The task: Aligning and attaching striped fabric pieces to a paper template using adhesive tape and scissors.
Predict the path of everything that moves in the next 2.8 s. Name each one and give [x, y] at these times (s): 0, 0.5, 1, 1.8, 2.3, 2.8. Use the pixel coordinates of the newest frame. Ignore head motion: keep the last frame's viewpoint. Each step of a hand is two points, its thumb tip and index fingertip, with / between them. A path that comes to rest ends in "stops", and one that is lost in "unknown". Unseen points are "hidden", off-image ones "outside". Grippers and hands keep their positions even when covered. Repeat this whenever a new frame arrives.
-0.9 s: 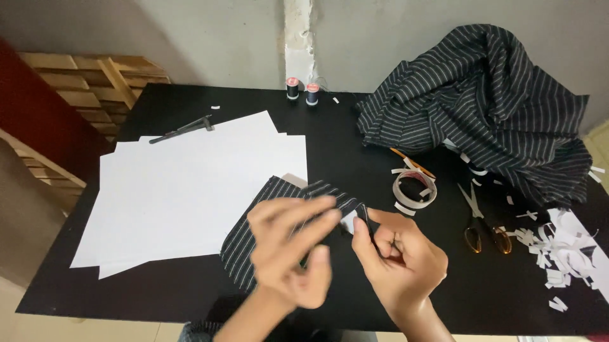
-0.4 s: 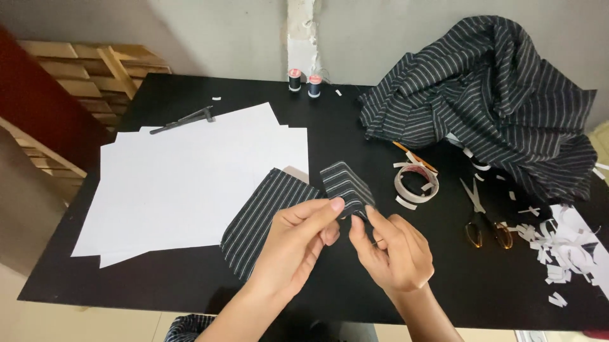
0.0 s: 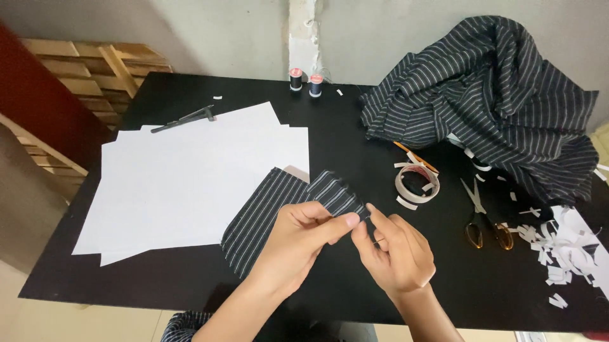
small black striped fabric piece: [337, 195] [300, 176] [309, 187] [302, 180] [301, 183] [298, 190]
left hand: [354, 218]/[328, 240] [319, 191]/[284, 217] [331, 210]/[299, 233] [328, 202]/[320, 213] [330, 207]/[291, 236] [333, 209]/[326, 213]
right hand: [361, 214]/[373, 209] [364, 214]/[360, 199] [359, 217]/[354, 205] [346, 219]/[341, 207] [344, 222]/[339, 206] [348, 226]/[337, 217]

